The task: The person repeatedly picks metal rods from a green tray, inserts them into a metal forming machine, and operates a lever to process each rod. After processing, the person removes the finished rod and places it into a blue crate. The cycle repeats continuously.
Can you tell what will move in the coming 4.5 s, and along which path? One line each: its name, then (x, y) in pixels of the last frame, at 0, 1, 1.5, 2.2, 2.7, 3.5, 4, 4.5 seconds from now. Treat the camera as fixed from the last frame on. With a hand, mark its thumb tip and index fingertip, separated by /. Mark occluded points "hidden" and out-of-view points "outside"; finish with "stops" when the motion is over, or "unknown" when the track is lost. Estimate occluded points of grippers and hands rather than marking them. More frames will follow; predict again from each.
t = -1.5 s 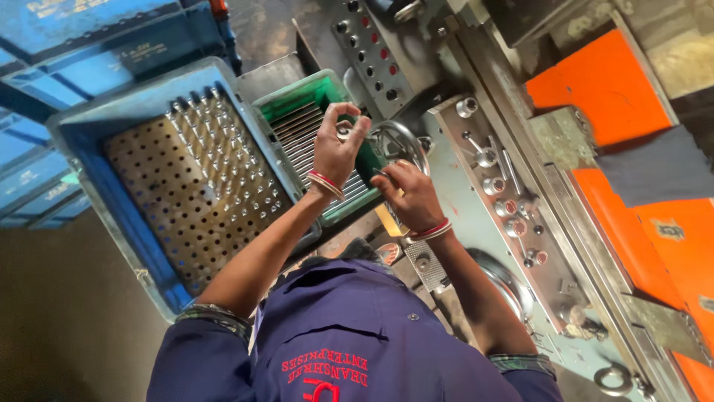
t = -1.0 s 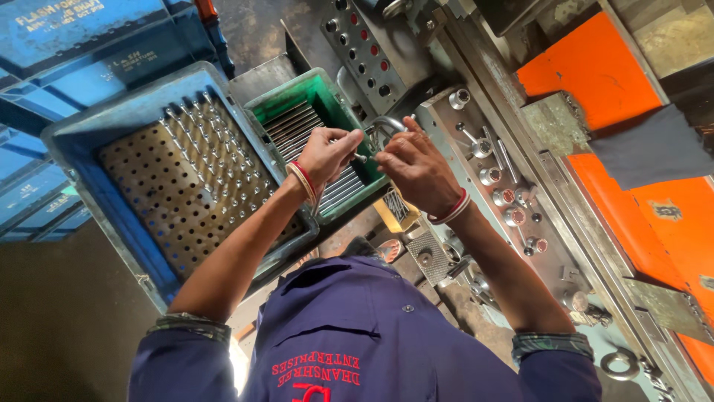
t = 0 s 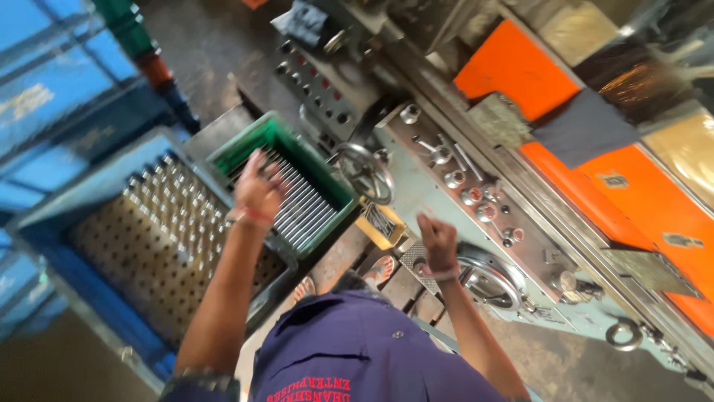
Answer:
steel rod: (268, 179) (418, 78) (611, 57) (598, 102) (593, 105) (593, 110) (601, 120) (609, 130)
left hand: (256, 154)/(262, 159) (448, 13)/(448, 21) outside (617, 95)/(617, 94) (618, 101)/(613, 103) (620, 106)/(616, 108) (658, 74)/(652, 87) (647, 65)/(643, 81)
right hand: (421, 217)/(426, 237) (677, 331)/(694, 341) outside outside outside unknown

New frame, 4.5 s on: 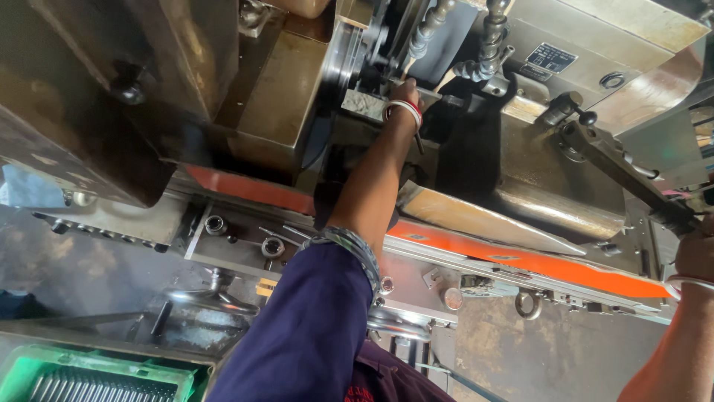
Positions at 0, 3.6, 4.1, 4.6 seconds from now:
steel rod: (415, 89) (450, 121) (121, 187) (94, 334)
small metal clamp collar: (377, 78) (416, 94) (117, 187) (67, 344)
long dark machine lever: (627, 176) (593, 160) hidden hidden
short control lever with black knob: (254, 243) (254, 243) (281, 260) (250, 256)
left hand: (413, 66)/(420, 79) (447, 79)/(446, 69) (152, 189)/(126, 178) (74, 314)/(96, 326)
right hand: (704, 217)/(703, 227) (535, 283)/(560, 275) (239, 257)/(241, 220) (121, 311)/(137, 320)

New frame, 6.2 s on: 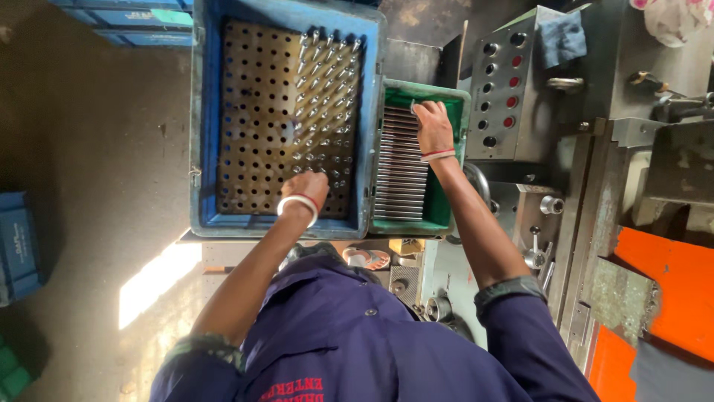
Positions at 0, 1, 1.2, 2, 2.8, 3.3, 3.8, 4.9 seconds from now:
steel rod: (315, 179) (321, 171) (360, 172) (430, 190) (437, 208) (455, 214) (383, 158) outside
small metal clamp collar: hidden hidden hidden (436, 151) (427, 179) (451, 196) hidden hidden
hex key: hidden (395, 173) (380, 173) (441, 224) (447, 230) (460, 277) (468, 306) hidden
left hand: (318, 189)/(316, 191) (337, 173)/(318, 173) (343, 155)/(332, 162) (433, 145)/(439, 157) (455, 190)/(437, 204) (484, 209)/(459, 220) (400, 136)/(397, 137) outside
right hand: (418, 114)/(410, 105) (388, 185)/(392, 174) (373, 191)/(377, 177) (439, 231)/(448, 222) (446, 239)/(449, 233) (458, 249)/(453, 279) (470, 320)/(450, 334) outside

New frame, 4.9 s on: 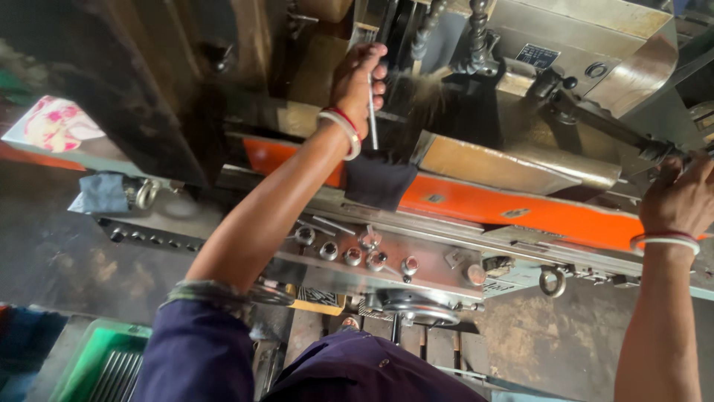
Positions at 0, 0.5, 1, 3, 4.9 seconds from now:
steel rod: (371, 112) (398, 117) (402, 130) (427, 128) (423, 88)
small metal clamp collar: hidden hidden hidden (396, 88) (391, 102)
long dark machine lever: (608, 125) (619, 139) (615, 137) hidden (626, 146)
left hand: (378, 51)/(381, 53) (403, 107)/(402, 106) (411, 125)/(411, 126) (413, 71)/(424, 78) (400, 80)/(401, 79)
right hand: (674, 167)/(682, 162) (707, 141)/(691, 136) (689, 146)/(684, 155) unknown

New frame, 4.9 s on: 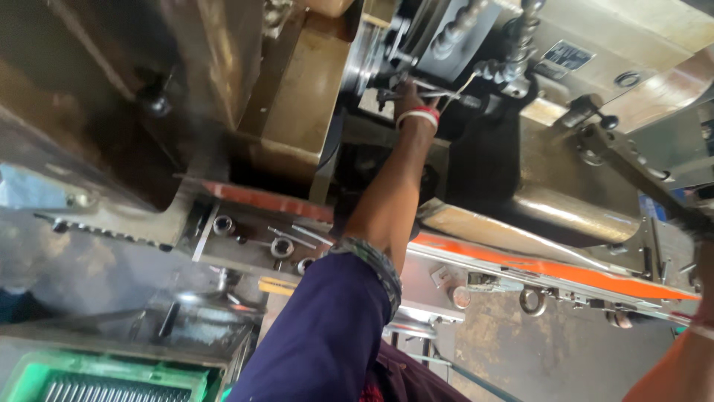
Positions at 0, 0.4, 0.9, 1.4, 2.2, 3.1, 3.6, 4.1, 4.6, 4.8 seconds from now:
steel rod: (433, 94) (428, 97) (434, 90) (97, 280) (71, 380) outside (45, 401) outside stops
small metal clamp collar: (390, 97) (394, 95) (437, 71) (106, 266) (67, 364) outside outside outside outside outside
hex key: hidden hidden hidden hidden (96, 359) hidden hidden outside outside outside
left hand: (404, 72)/(405, 70) (401, 71)/(410, 68) (443, 113)/(441, 93) (115, 253)/(120, 254) (69, 346)/(92, 354) outside outside outside outside (121, 401)/(132, 401)
right hand: (693, 238)/(700, 228) (689, 248)/(705, 234) (342, 282)/(337, 262) (241, 276)/(244, 254) (102, 351)/(119, 364) (71, 380)/(67, 380) (56, 372)/(57, 361) outside outside outside

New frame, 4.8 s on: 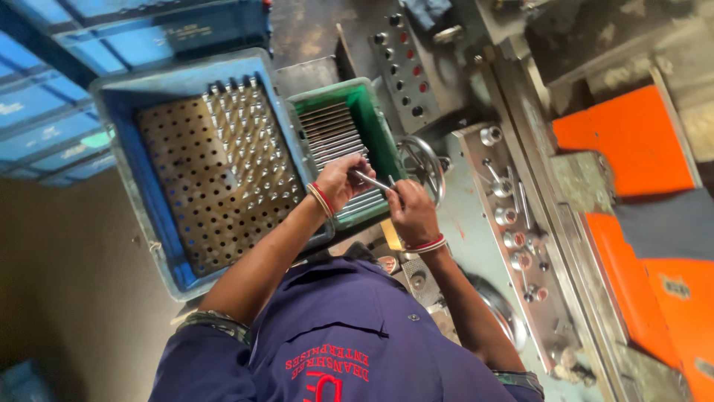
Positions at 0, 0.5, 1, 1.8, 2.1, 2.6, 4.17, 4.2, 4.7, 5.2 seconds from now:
steel rod: (374, 182) (399, 188) (395, 197) (308, 162) (333, 165) (607, 140) (678, 217) (679, 217) (689, 204) (672, 233)
small metal clamp collar: (355, 174) (384, 171) (382, 179) (309, 147) (335, 140) hidden hidden hidden hidden hidden
hex key: (392, 181) (414, 199) (408, 208) (460, 283) hidden hidden hidden hidden hidden hidden
left hand: (357, 156)/(363, 163) (407, 168)/(395, 180) (408, 179)/(398, 196) (312, 128)/(316, 130) (344, 120)/(346, 123) (685, 102)/(673, 113) (711, 220)/(705, 221) (712, 220)/(705, 221) outside outside
right hand: (387, 192)/(394, 194) (415, 206)/(413, 206) (412, 216)/(410, 218) (462, 289)/(452, 302) (439, 355)/(442, 368) outside outside outside unknown

